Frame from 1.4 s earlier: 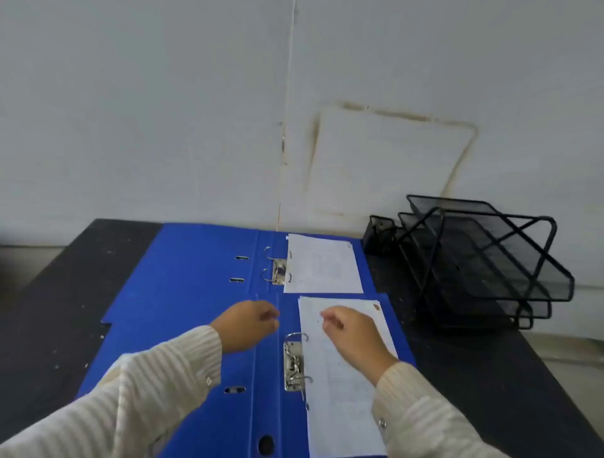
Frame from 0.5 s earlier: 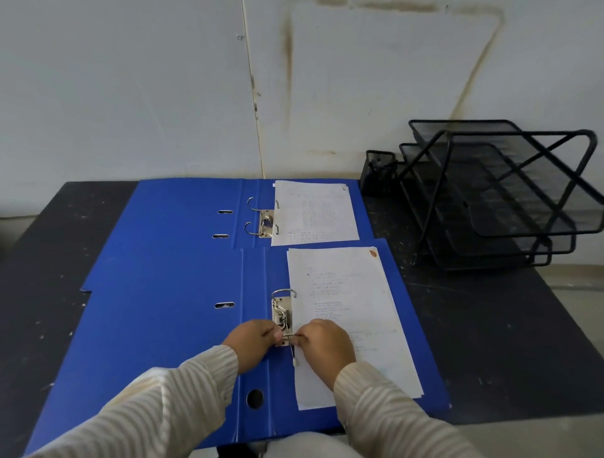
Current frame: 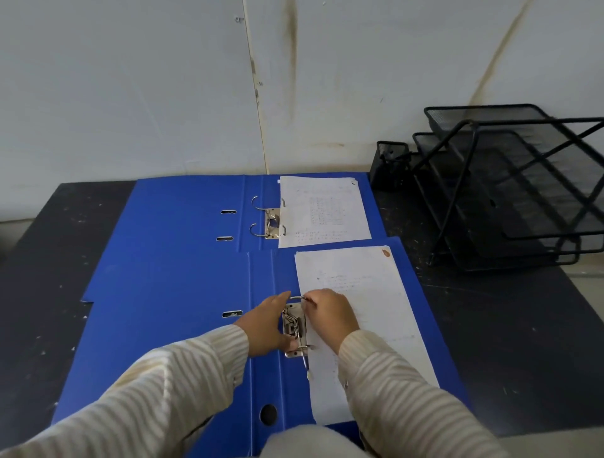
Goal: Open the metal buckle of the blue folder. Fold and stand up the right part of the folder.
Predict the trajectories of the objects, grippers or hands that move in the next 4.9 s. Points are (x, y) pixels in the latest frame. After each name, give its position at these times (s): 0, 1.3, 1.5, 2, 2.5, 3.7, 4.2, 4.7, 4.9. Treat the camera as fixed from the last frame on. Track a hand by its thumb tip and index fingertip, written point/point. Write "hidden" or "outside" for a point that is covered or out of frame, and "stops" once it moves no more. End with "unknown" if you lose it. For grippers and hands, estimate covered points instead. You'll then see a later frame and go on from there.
blue lever arch folder: (264, 335) (263, 333) (263, 335) (251, 354) (253, 355) (256, 385) (360, 414) (381, 348) (376, 345)
left hand: (297, 344)/(288, 285) (297, 346)/(287, 285) (298, 344)/(285, 283) (249, 364)/(228, 324) (135, 393)/(82, 380) (127, 300)/(137, 269) (401, 313)/(410, 257) (362, 363)/(360, 315) (356, 365)/(353, 317)
right hand: (306, 297)/(303, 303) (315, 331)/(315, 303) (322, 350)/(322, 317) (259, 354)/(256, 324) (230, 391)/(236, 352) (272, 358)/(274, 328) unknown

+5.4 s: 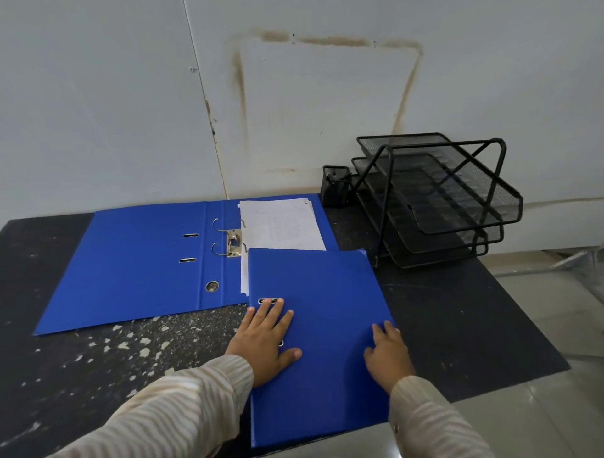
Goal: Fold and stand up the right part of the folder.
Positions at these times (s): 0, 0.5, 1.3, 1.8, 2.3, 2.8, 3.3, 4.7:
blue lever arch folder: (321, 338) (325, 331) (325, 328) stops
left hand: (299, 346)/(290, 305) (272, 281)/(264, 259) (268, 289)/(260, 269) (267, 289)/(256, 268) (272, 302)/(261, 268) (272, 297)/(255, 266) (276, 295)/(259, 260) (278, 333)/(249, 290)
right hand: (369, 344)/(376, 321) (294, 335)/(304, 309) (281, 358)/(292, 316) (283, 350)/(292, 313) (279, 322)/(286, 290) (282, 321)/(290, 294) (284, 321)/(292, 295) (290, 346)/(291, 317)

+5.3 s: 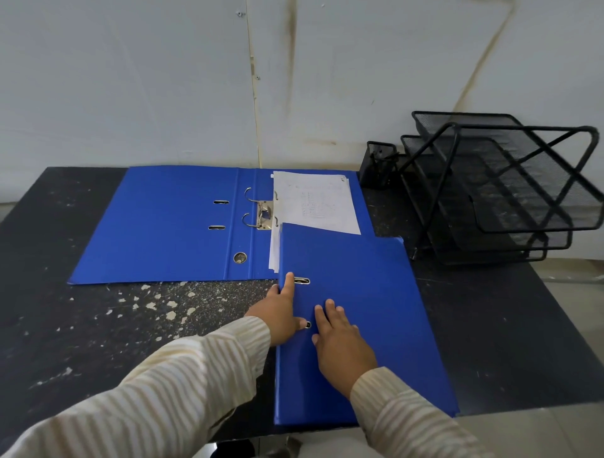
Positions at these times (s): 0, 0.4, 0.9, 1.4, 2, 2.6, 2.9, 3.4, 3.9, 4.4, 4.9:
blue lever arch folder: (353, 314) (352, 314) (353, 314) (353, 314) (352, 314) (353, 315) (354, 315) (355, 316) (340, 291) (336, 234) (359, 254)
left hand: (305, 318)/(289, 268) (305, 320)/(292, 268) (308, 321)/(294, 270) (309, 324)/(292, 260) (301, 275)/(284, 263) (301, 273)/(275, 252) (307, 296)/(271, 272) (311, 306)/(304, 308) (292, 290)/(286, 274) (279, 294)/(291, 239) (278, 323)/(313, 287)
right hand: (314, 332)/(318, 301) (314, 333)/(317, 300) (314, 332)/(317, 301) (318, 298)/(319, 275) (317, 299)/(319, 276) (315, 303)/(320, 278) (321, 323)/(328, 297) (319, 324)/(332, 299) (302, 303)/(323, 273) (270, 296)/(327, 247) (266, 317)/(348, 279)

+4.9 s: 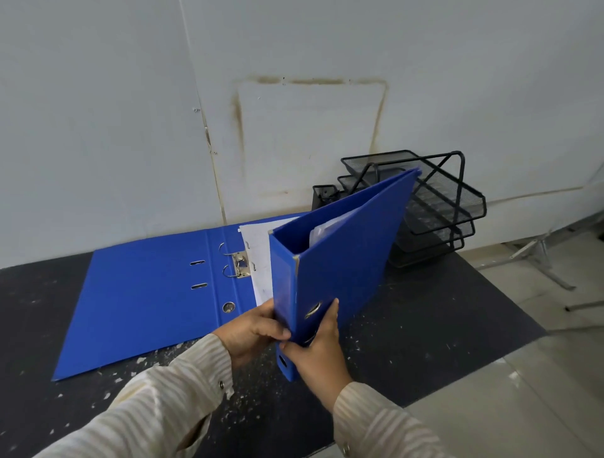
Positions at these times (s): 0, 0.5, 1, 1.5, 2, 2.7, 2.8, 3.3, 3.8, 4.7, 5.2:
blue lever arch folder: (335, 269) (331, 267) (271, 224) (82, 262) outside outside outside outside outside stops
left hand: (289, 340)/(306, 306) (292, 350)/(312, 314) (263, 325)/(272, 283) (95, 363)/(93, 316) outside outside outside outside outside outside outside
right hand: (276, 342)/(332, 293) (283, 339)/(332, 293) (246, 311)/(275, 252) (59, 315)/(74, 299) outside outside outside outside outside outside outside

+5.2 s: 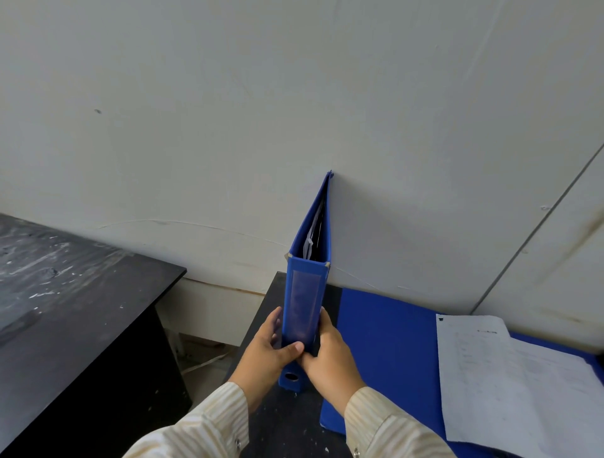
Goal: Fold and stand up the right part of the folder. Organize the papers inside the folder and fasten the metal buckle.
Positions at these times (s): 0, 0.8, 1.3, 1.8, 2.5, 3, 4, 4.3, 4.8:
blue lever arch folder: (434, 380) (434, 380) (434, 380) (434, 380) (434, 380) (434, 380) (462, 400) (461, 399) (455, 395)
white sheet of paper: (481, 382) (481, 382) (481, 382) (517, 382) (580, 416) (576, 423) stops
left hand: (300, 349)/(285, 307) (347, 409)/(345, 405) (459, 439)/(457, 451) (526, 412)/(531, 416) outside outside/(541, 436) (521, 398)/(527, 410) (526, 401)/(507, 371) (528, 407)/(507, 357)
right hand: (293, 346)/(306, 304) (350, 396)/(350, 371) (506, 448)/(495, 415) outside/(584, 432) outside/(582, 435) (540, 431)/(534, 398) (531, 426)/(523, 400) (541, 393)/(525, 374) (514, 368)/(511, 376)

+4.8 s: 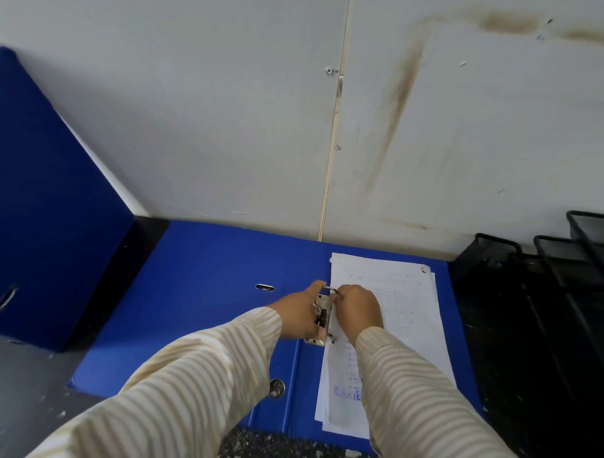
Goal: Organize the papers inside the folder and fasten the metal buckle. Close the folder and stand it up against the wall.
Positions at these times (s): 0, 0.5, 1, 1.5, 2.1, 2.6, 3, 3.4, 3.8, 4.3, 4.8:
left hand: (321, 335)/(326, 280) (325, 332)/(311, 283) (325, 333)/(316, 279) (323, 334)/(316, 278) (324, 333)/(319, 278) (324, 335)/(322, 277) (317, 328)/(310, 322) (312, 326)/(308, 333) (290, 361)/(292, 344) (191, 387)/(189, 358) (104, 383)/(88, 358)
right hand: (338, 290)/(338, 298) (334, 340)/(339, 306) (328, 334)/(330, 317) (319, 339)/(323, 321) (339, 332)/(328, 316) (331, 298)/(341, 291) (338, 340)/(339, 311) (324, 345)/(338, 313) (311, 378)/(335, 341) (239, 418)/(256, 373) (205, 402)/(228, 363)

